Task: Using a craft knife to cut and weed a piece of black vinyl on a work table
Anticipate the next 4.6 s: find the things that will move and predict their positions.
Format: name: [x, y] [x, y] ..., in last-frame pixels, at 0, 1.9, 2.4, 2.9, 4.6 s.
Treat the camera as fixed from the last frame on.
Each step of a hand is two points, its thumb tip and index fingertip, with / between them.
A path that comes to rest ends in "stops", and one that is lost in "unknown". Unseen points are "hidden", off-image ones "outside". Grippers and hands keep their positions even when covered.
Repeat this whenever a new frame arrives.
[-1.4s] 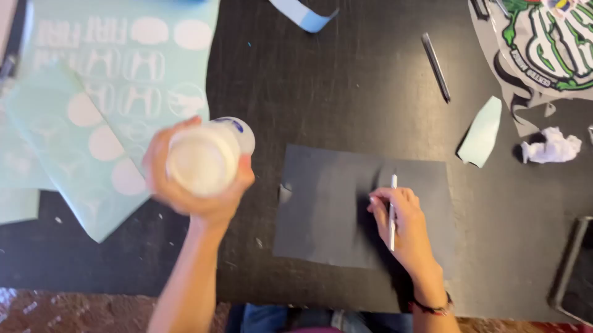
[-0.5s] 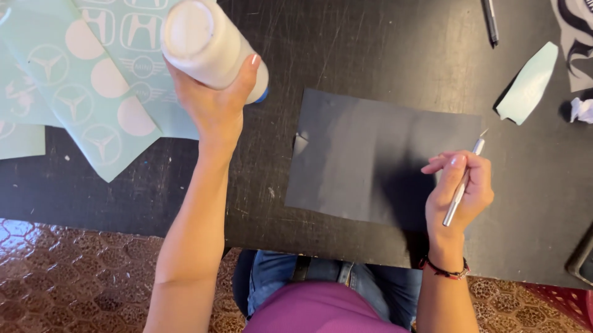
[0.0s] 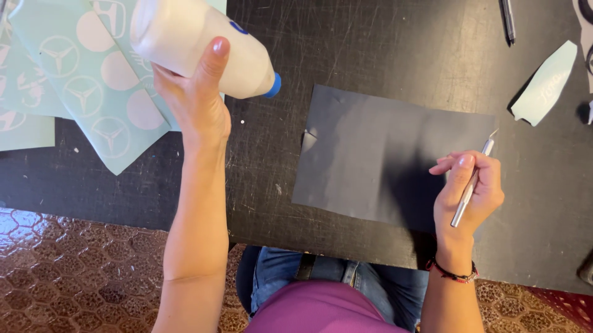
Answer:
white glue bottle with blue cap: [206, 50] hidden outside outside outside
silver craft knife: [473, 181] hidden hidden hidden outside
left hand: [221, 43]/[173, 15] [285, 69]/[294, 58] [287, 80]/[299, 75] [320, 105]/[328, 101] [333, 109]/[343, 106]

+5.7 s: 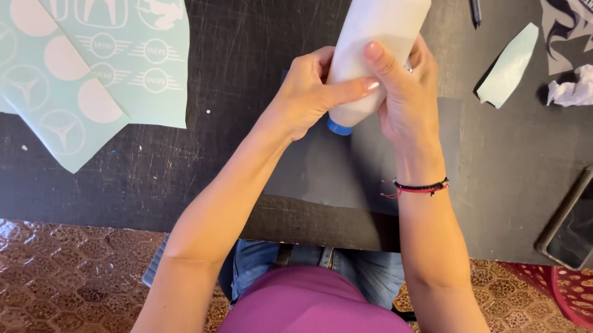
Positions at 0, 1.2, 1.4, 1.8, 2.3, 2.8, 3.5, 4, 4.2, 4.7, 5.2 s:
white glue bottle with blue cap: [378, 46] [248, 23] [249, 25] [261, 20] [266, 19] [264, 18] [390, 22] [376, 29] [385, 25] [391, 25] [394, 24]
silver craft knife: hidden [431, 81] [428, 81] [401, 82] [401, 80] [413, 78] hidden hidden hidden hidden hidden
left hand: [372, 85]/[358, 70] [228, 6]/outside [230, 6]/outside [294, 45]/outside [300, 44]/outside [303, 35]/outside [316, 50]/[329, 25] [329, 64]/[343, 33] [327, 61]/[340, 38] [323, 57]/[336, 45] [319, 55]/[332, 43]
right hand: [370, 46]/[377, 36] [442, 59]/[401, 81] [437, 59]/[395, 80] [385, 71]/[367, 82] [376, 76]/[367, 80] [381, 76]/[379, 81] outside outside outside outside outside

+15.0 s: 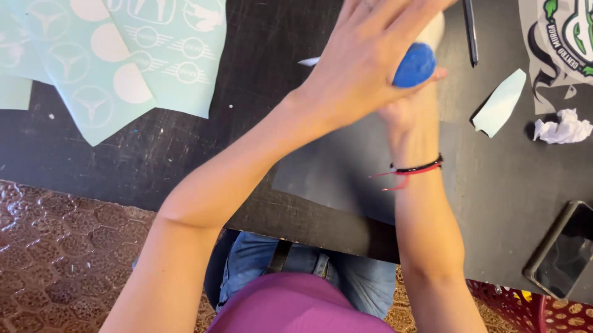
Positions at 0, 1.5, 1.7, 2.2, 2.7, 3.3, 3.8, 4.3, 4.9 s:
white glue bottle with blue cap: [419, 44] [332, 52] [332, 52] [331, 49] [330, 51] [331, 52] [332, 48] [337, 43] [347, 56]
silver craft knife: [313, 61] [442, 62] [435, 74] [408, 96] [420, 48] [407, 35] [455, 31] [479, 29] [434, 56]
left hand: [437, 67]/[439, 1] [371, 46]/[355, 46] [378, 45]/[357, 44] [379, 44]/[357, 42] [380, 44]/[357, 42] [371, 48]/[356, 47] [372, 42]/[362, 35] [374, 29]/[370, 36] [389, 64]/[396, 2]
right hand: [438, 20]/[403, 18] [402, 52]/[402, 54] [394, 59]/[390, 60] [383, 71]/[379, 66] [405, 45]/[391, 51] [386, 50]/[390, 59] [433, 28]/[422, 38] [453, 20]/[447, 25] [393, 43]/[406, 42]

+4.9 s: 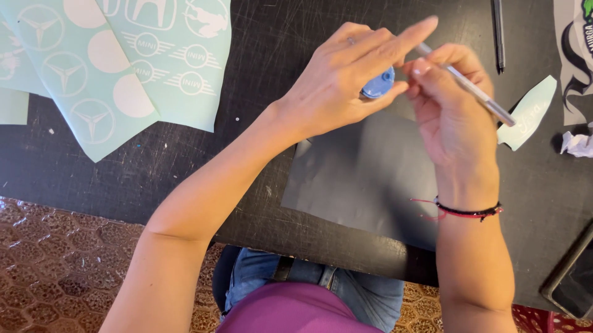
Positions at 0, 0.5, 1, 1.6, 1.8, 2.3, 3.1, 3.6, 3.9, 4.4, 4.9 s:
white glue bottle with blue cap: [363, 78] [407, 68] [454, 57] [465, 56] [433, 46] outside [471, 6] [447, 17] [455, 15] [453, 29] [462, 28]
silver craft knife: [461, 81] [491, 65] [505, 59] [535, 65] [544, 58] [521, 45] [502, 58] [498, 65] [501, 62] [484, 73] [479, 75]
right hand: [414, 64]/[430, 64] [479, 51]/[493, 58] [467, 57]/[474, 26] [527, 41]/[499, 35] [525, 29]/[505, 17] [493, 35]/[484, 24] [484, 56]/[463, 21] [471, 54]/[467, 38] [475, 60]/[461, 28] [450, 78]/[436, 43] [437, 79]/[431, 32]

